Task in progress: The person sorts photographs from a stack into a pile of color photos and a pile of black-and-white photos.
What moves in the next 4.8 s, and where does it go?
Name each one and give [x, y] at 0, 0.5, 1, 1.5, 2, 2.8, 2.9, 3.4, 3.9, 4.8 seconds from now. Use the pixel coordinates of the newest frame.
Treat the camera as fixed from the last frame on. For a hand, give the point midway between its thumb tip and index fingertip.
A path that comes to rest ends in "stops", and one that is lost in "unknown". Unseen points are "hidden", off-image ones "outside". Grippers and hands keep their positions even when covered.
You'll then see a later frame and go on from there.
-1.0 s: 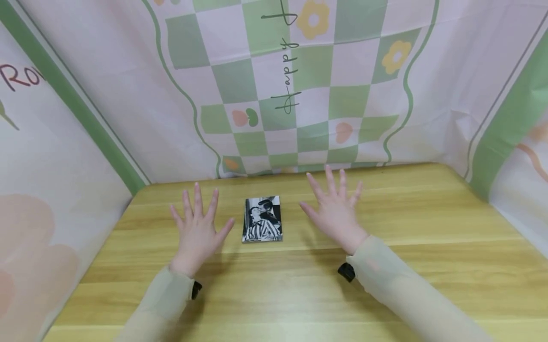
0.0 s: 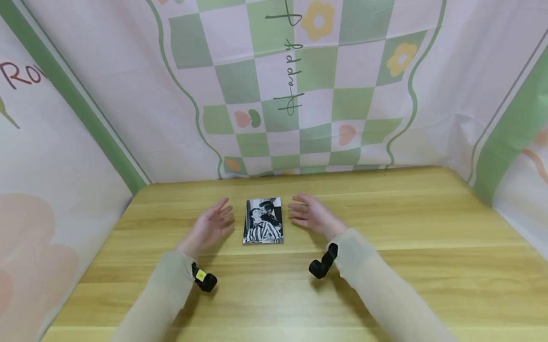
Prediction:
black-and-white photo of kissing couple with striped shirt: [264, 220] [264, 220] [264, 220] [262, 219] [267, 214] [277, 218] [281, 218] [311, 217] [333, 218] [336, 221]
left hand: [235, 202] [243, 205] [245, 205] [247, 204] [252, 206] [267, 219] [272, 219] [302, 217] [325, 219] [329, 223]
right hand: [308, 197] [300, 202] [300, 202] [300, 201] [299, 204] [306, 210] [311, 210] [339, 208] [360, 210] [360, 214]

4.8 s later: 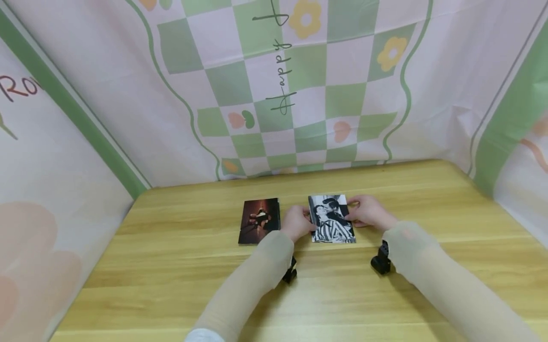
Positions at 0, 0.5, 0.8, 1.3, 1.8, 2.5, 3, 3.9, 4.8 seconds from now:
left hand: [327, 221] [325, 216] [322, 213] [299, 202] [272, 200] [255, 211] [250, 216] stops
right hand: [357, 211] [357, 209] [352, 201] [332, 194] [312, 194] [297, 208] [292, 211] stops

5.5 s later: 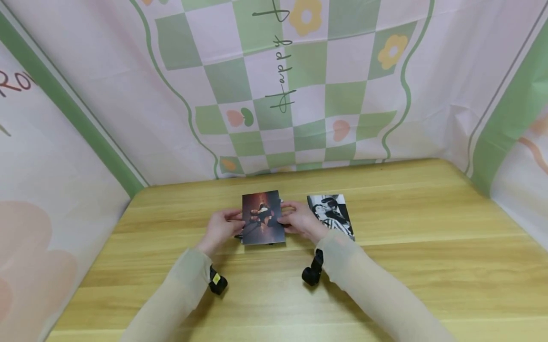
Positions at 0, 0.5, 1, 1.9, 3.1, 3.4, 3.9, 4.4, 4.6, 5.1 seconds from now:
dark red color photo of dancers: [263, 217] [271, 217] [300, 212] [372, 208] [388, 215] stops
left hand: [255, 217] [263, 216] [290, 211] [361, 206] [376, 215] [374, 214] [374, 213] [369, 209] [363, 208] [338, 204]
right hand: [290, 212] [299, 212] [329, 206] [400, 204] [417, 213] [416, 213] [417, 209] [404, 201] [395, 200] [375, 202]

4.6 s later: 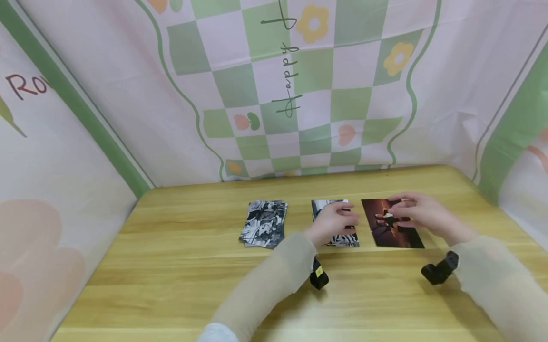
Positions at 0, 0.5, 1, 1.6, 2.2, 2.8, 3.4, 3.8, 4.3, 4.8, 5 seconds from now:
black-and-white photo of a crowded scene: [263, 223] [263, 223] [263, 223] [263, 223] [263, 223] [263, 223] [264, 222] [264, 221] [271, 221] [286, 219] [295, 218]
left hand: [368, 212] [343, 208] [306, 207] [269, 208] [251, 214] [253, 219] [255, 220] [257, 222] [264, 223] [278, 222] [287, 219]
right hand: [400, 205] [380, 207] [349, 205] [321, 205] [301, 217] [296, 222] [297, 221] [299, 219] [303, 217] [317, 215] [326, 214]

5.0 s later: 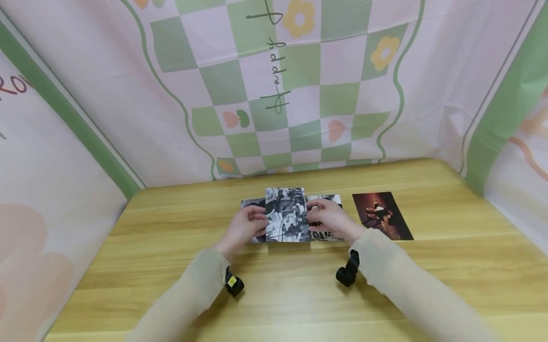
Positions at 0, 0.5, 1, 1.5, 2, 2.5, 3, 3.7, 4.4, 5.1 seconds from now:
black-and-white photo of a crowded scene: [287, 215] [313, 211] [324, 212] [327, 215] stops
left hand: [279, 216] [304, 212] [316, 214] [319, 217] [319, 217] [319, 216] [318, 216] [314, 212] [296, 213] [268, 211]
right hand: [318, 210] [343, 206] [354, 208] [355, 211] [355, 211] [355, 212] [356, 212] [350, 205] [333, 207] [309, 206]

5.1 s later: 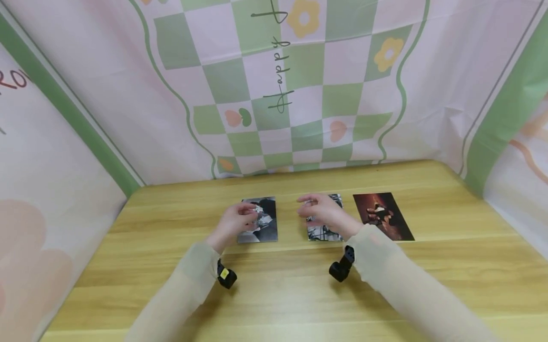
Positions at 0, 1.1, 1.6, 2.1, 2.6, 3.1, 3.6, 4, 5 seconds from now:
black-and-white close-up portrait of two people: [258, 219] [258, 219] [256, 220] [255, 220] [260, 222] [268, 223] [277, 224] [285, 223] [315, 214]
left hand: [269, 211] [250, 217] [250, 217] [249, 217] [252, 223] [260, 223] [269, 223] [277, 223] [307, 212]
right hand: [310, 206] [291, 213] [289, 214] [288, 213] [288, 216] [294, 218] [302, 218] [311, 216] [344, 209]

